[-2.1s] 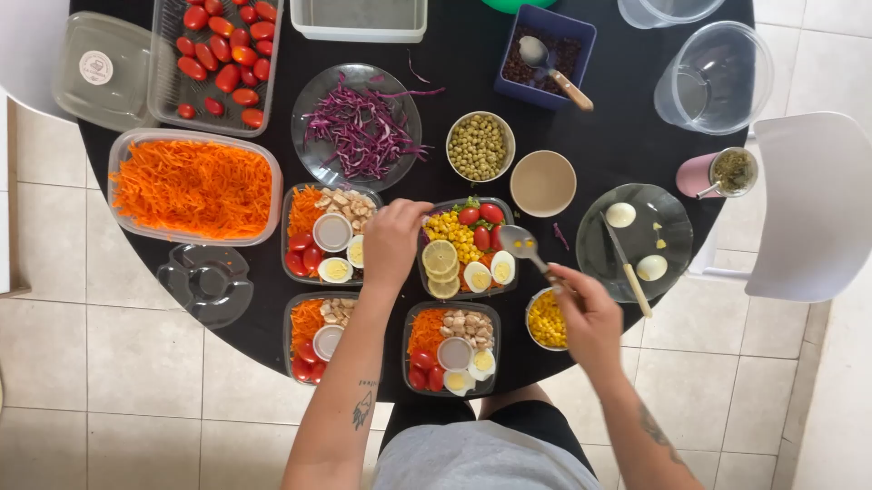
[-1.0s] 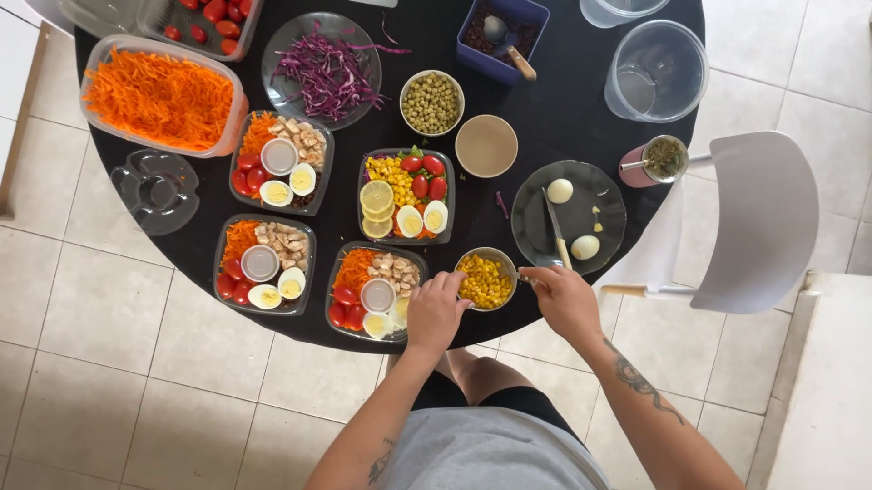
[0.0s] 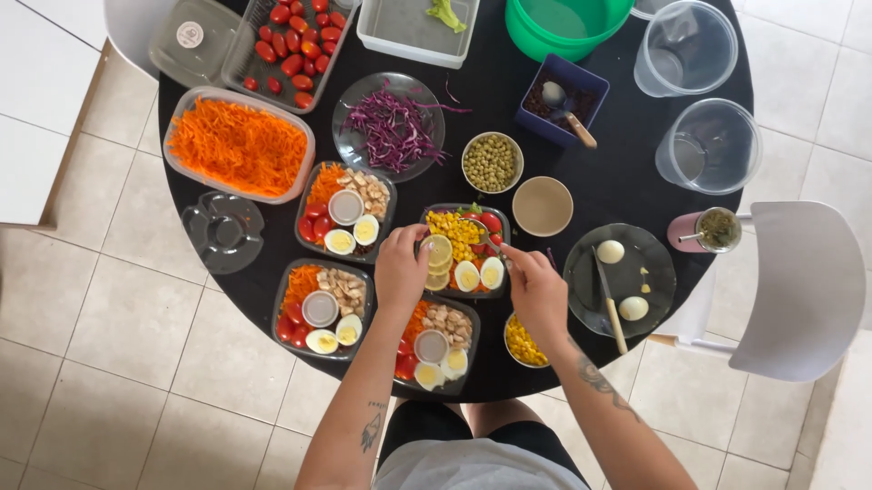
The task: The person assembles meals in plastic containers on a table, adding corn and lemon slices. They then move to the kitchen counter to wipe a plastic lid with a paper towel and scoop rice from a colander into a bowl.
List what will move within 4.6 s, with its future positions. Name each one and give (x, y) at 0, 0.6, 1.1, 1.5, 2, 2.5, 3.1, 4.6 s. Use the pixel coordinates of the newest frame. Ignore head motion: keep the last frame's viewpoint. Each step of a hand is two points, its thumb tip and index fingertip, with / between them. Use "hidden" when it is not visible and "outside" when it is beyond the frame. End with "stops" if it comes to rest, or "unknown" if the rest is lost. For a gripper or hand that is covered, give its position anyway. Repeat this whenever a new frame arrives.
metal spoon with wooden handle: (493, 248) (482, 234) (496, 237) (509, 245) (515, 252) (504, 248) (488, 247) (570, 349)
left hand: (429, 246)/(425, 230) (452, 230)/(455, 218) (453, 228)/(457, 223) (463, 218)/(464, 212) (469, 222)/(469, 214) (463, 248)/(461, 245) (472, 234)/(471, 228) (421, 352)/(419, 346)
right hand: (511, 268)/(500, 246) (498, 265)/(486, 238) (513, 270)/(503, 246) (525, 278)/(517, 253) (530, 284)/(525, 260) (519, 277)/(509, 252) (499, 276)/(490, 250) (591, 370)/(580, 340)

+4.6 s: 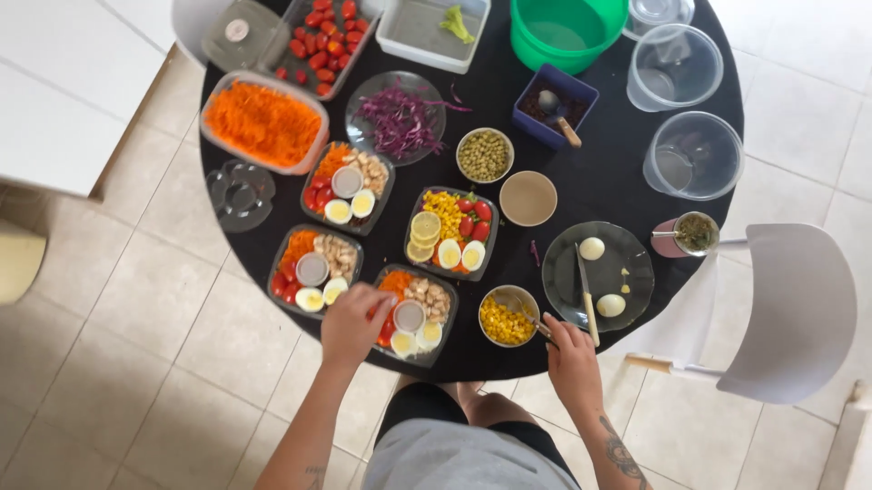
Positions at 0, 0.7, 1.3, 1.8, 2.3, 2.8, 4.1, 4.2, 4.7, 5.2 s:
metal spoon with wooden handle: (537, 324) (535, 331) (552, 313) (568, 295) (563, 293) (563, 295) (566, 299) stops
left hand: (392, 300)/(392, 297) (374, 439)/(376, 431) (415, 208)/(417, 203) (422, 181)/(430, 174) (431, 199)/(444, 185) (431, 200)/(440, 189) (448, 178)/(446, 180) (449, 178)/(447, 180) (450, 209)/(445, 211) (424, 183)/(432, 189)
right hand: (555, 346)/(546, 316) (552, 347)/(549, 331) (596, 334)/(585, 321) (608, 313)/(599, 301) (604, 311)/(593, 298) (604, 312)/(594, 300) (611, 316)/(600, 304) stops

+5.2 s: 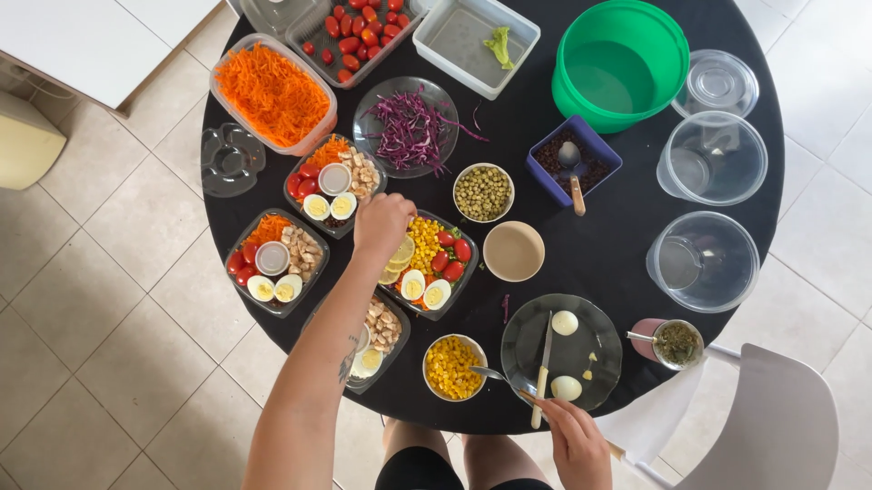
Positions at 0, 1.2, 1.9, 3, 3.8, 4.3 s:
left hand: (405, 211)/(413, 218) (399, 216)/(405, 212) (412, 207)/(409, 207) (425, 215)/(424, 217) (414, 205)/(421, 208) (397, 230)/(423, 216)

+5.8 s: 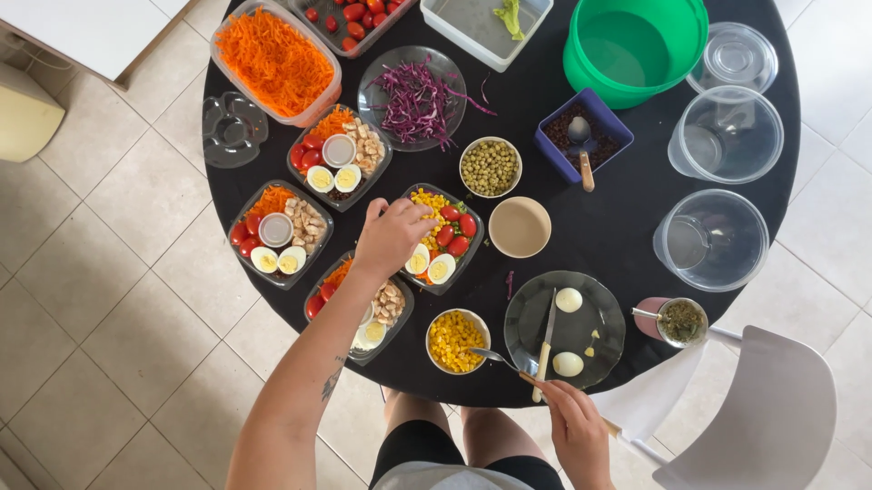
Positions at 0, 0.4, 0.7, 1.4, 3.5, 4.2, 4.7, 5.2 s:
metal spoon with wooden handle: (508, 365) (513, 360) (512, 354) (760, 307) (619, 244) stops
small bowl of corn: (458, 342) (458, 342) (457, 345) (592, 264) (598, 218) stops
left hand: (413, 231)/(433, 222) (398, 301)/(404, 286) (428, 370)/(418, 346) (565, 283)/(568, 280) outside outside unknown
right hand: (549, 402)/(542, 384) (548, 393)/(539, 381) (547, 387)/(540, 373) (828, 360)/(811, 341) outside outside (171, 400)/(164, 383) outside

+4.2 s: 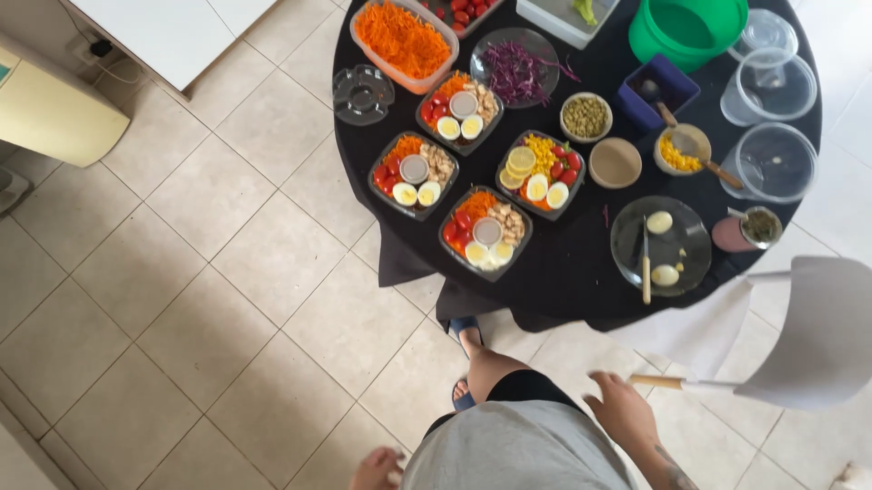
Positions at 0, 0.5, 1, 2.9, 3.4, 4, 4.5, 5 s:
right hand: (583, 395)/(588, 381) (398, 262)/(388, 251) (102, 453)/(79, 457) outside unknown

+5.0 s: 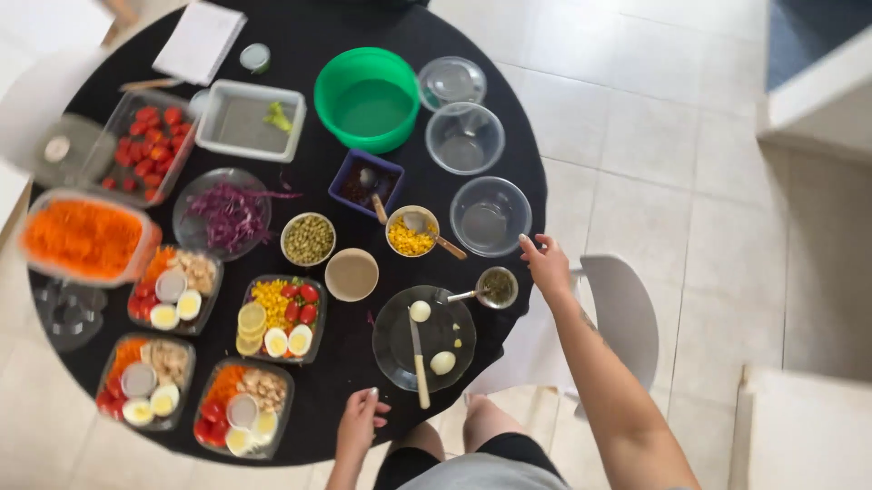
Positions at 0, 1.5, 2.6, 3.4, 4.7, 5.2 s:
clear round plastic tub: (490, 216) (343, 396) stops
clear round plastic tub: (465, 137) (492, 117) (391, 438) (286, 393) (424, 360) (398, 327)
pink mate cup with metal straw: (495, 287) (495, 287) (495, 287) (517, 216) (509, 204) (509, 204)
glass plate with eggs and knife: (424, 338) (424, 338) (424, 338) (424, 338) (505, 272) (495, 281)
right hand: (526, 244)/(533, 246) (528, 134)/(529, 133) (504, 259)/(489, 243) (509, 244)/(521, 200) (552, 292)/(546, 296) (485, 351)/(488, 358)

